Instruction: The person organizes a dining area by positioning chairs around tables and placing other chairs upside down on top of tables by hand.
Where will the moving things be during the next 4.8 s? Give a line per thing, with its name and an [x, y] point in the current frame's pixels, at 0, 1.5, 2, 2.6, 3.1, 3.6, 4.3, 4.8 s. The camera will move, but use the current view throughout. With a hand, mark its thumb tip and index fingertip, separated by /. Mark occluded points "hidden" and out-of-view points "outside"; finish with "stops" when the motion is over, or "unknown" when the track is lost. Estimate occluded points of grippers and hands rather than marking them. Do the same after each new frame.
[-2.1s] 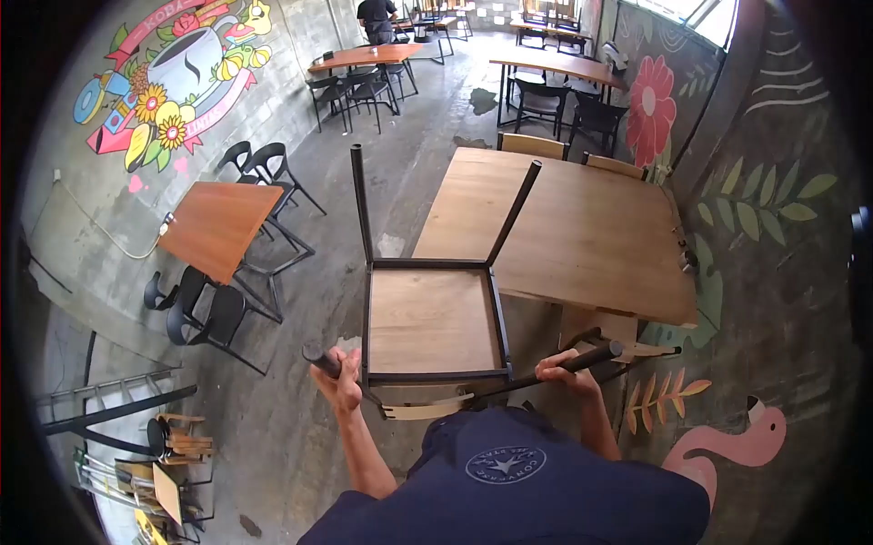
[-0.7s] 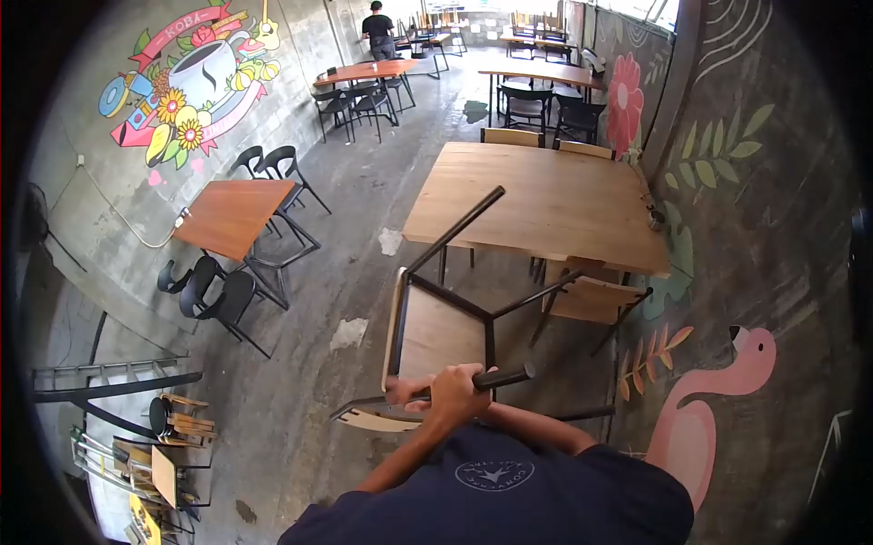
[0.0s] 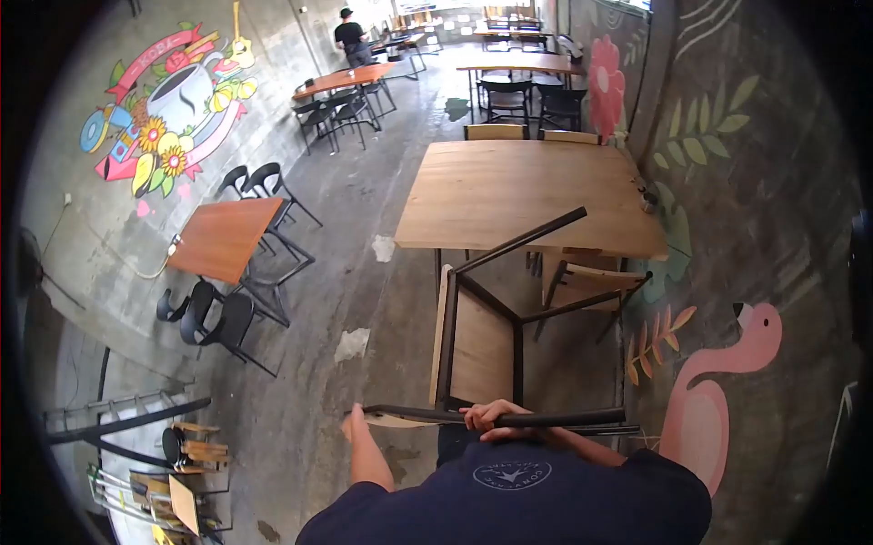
wooden chair with black metal frame: [471, 357] [552, 372] [544, 375] [464, 337] [427, 304] [410, 284] [435, 251] [467, 234]
left hand: [357, 405]/[360, 417] [443, 351]/[437, 371] [508, 392]/[495, 402] [390, 326]/[388, 343] [339, 349]/[361, 350] [341, 299]/[351, 307] [381, 242]/[386, 252] [421, 222]/[422, 227]
right hand: [485, 439]/[499, 431] [626, 416]/[625, 421] [596, 401]/[606, 402] [480, 332]/[479, 351] [456, 289]/[456, 308] [471, 282]/[467, 295] [515, 267]/[509, 274] [531, 244]/[527, 250]

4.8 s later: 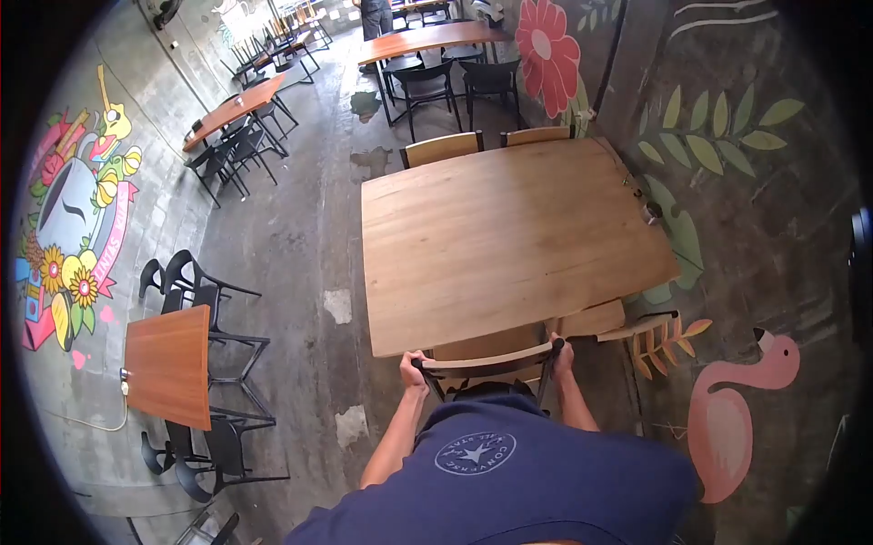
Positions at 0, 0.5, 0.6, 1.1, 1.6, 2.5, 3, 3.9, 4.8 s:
wooden chair with black metal frame: [488, 362] [493, 344] [490, 344] [490, 346] [494, 347] [485, 349] [470, 351] hidden hidden
left hand: [415, 353]/[419, 360] [422, 334]/[427, 341] [420, 335]/[426, 341] [425, 340]/[441, 346] [429, 340]/[439, 339] [431, 351]/[442, 349] [362, 365]/[373, 364] [227, 419]/[231, 411] [200, 245]/[206, 242]
right hand: [558, 333]/[554, 343] [553, 320]/[550, 325] [552, 321]/[548, 327] [552, 320]/[541, 339] [555, 329]/[539, 334] [541, 336]/[534, 338] [450, 310]/[456, 312] [262, 373]/[262, 380] [226, 219]/[223, 224]

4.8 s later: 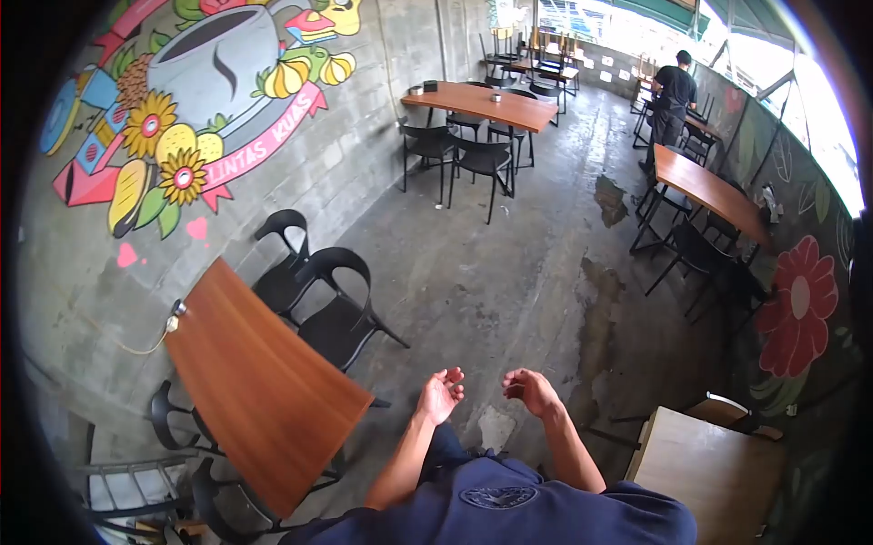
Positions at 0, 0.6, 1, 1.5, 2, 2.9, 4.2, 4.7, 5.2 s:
black plastic armchair: [482, 159] [482, 159] [482, 159] [482, 159] [482, 159] [482, 159] [485, 163] [489, 157] [504, 132]
left hand: [445, 372]/[457, 371] [462, 203]/[472, 206] [435, 189]/[443, 190] [397, 131]/[402, 131] [416, 123]/[421, 123] [426, 28]/[425, 22] [461, 130]/[461, 135] [470, 115]/[472, 117] [495, 93]/[503, 103]
right hand: [521, 375]/[511, 378] [525, 242]/[516, 244] [494, 208]/[484, 210] [450, 133]/[445, 135] [462, 142]/[457, 144] [491, 141]/[489, 145] [509, 141]/[504, 148] [514, 148]/[514, 150] [509, 109]/[511, 118]

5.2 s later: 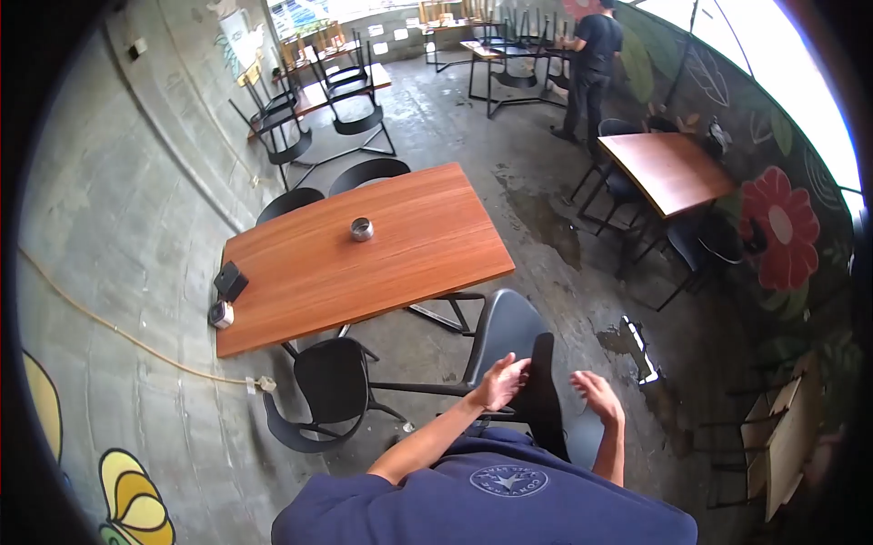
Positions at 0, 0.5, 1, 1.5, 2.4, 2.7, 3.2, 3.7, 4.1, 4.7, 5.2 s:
black plastic armchair: [516, 361] [544, 377] [567, 384] [586, 408] [552, 393] [560, 397] [573, 365] [500, 317] [464, 310] [441, 275] [435, 258]
left hand: [509, 354]/[539, 362] [518, 381]/[518, 376] [432, 385]/[440, 400] [466, 381]/[465, 401] [576, 428]/[560, 442] [541, 412]/[548, 400] [440, 350]/[428, 333] [413, 336]/[406, 359] [402, 334]/[392, 354] [405, 316]/[396, 327] [396, 288]/[392, 302]
right hand: [576, 378]/[575, 378] [576, 405]/[582, 414] [625, 426]/[631, 437] [675, 457]/[672, 460] [554, 448]/[554, 441] [573, 414]/[579, 426] [613, 387]/[619, 395] [576, 335]/[581, 337] [545, 304]/[554, 315] [517, 282]/[518, 289] [509, 262]/[509, 266]

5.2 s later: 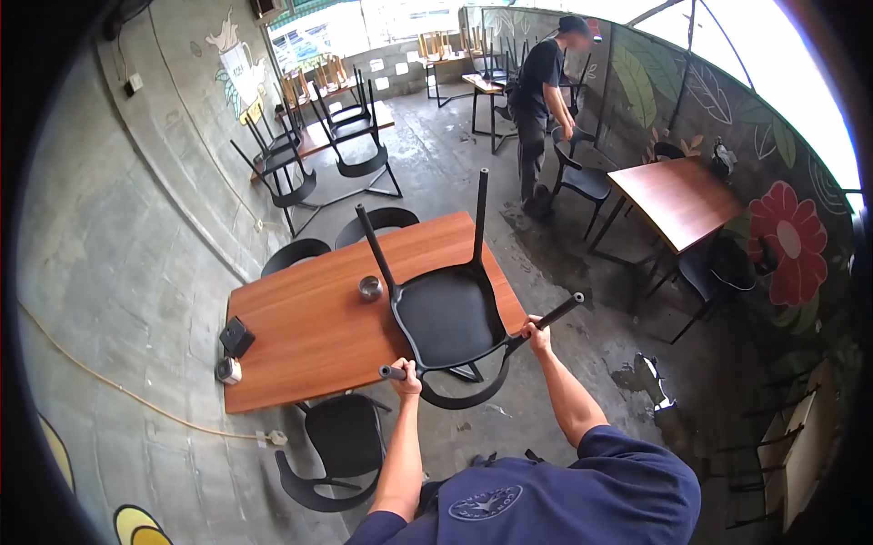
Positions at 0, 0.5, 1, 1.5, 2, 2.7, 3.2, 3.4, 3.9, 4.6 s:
black plastic armchair: [344, 440] [344, 440] [342, 442] [355, 447] [386, 459] [434, 513] [498, 533] [509, 532] [461, 529] outside
left hand: [410, 361]/[406, 375] [416, 367]/[406, 367] [333, 504]/[327, 499] [291, 491]/[296, 494] [323, 476]/[325, 482] [385, 541]/[401, 541] outside outside outside/[358, 542] outside
right hand: [527, 326]/[527, 331] [523, 342]/[539, 337] [368, 484]/[381, 491] [387, 488]/[391, 496] [433, 494]/[440, 497] outside outside outside outside outside

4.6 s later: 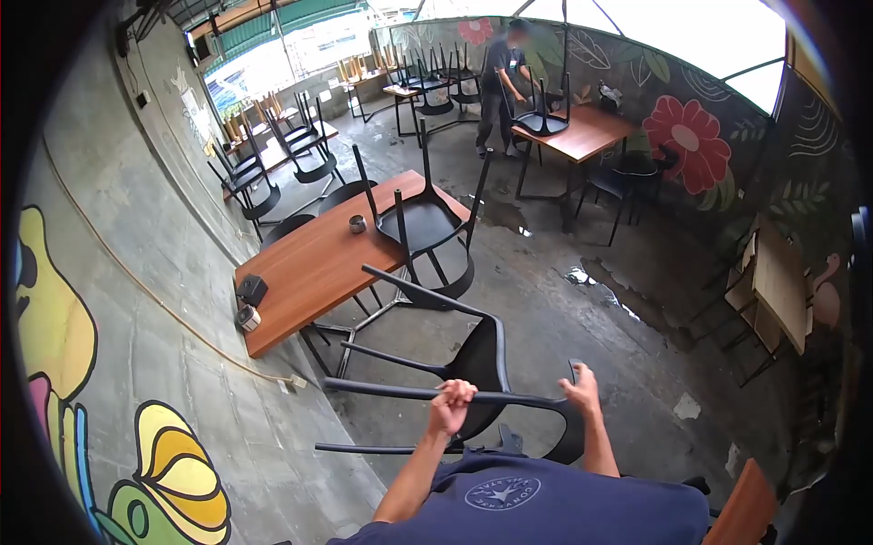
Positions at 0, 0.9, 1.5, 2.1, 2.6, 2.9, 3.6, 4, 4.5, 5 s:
black plastic armchair: [480, 381] [538, 370] [564, 355] [433, 319] [319, 302] [315, 300] [301, 290] [298, 284] stops
left hand: [453, 385]/[449, 401] [519, 404]/[521, 400] [460, 385]/[471, 389] [386, 402]/[385, 419] [274, 341]/[273, 352] [269, 334]/[265, 349] [279, 318]/[280, 330] [280, 317]/[281, 330] [277, 308]/[278, 321] [285, 310]/[286, 321]
right hand: [562, 381]/[575, 364] [519, 376]/[526, 378] [587, 349]/[603, 358] [501, 294]/[519, 298] [372, 257]/[380, 267] [361, 262]/[372, 271] [360, 251]/[366, 262] [356, 254]/[361, 263] [353, 243]/[356, 252] [359, 244]/[363, 254]

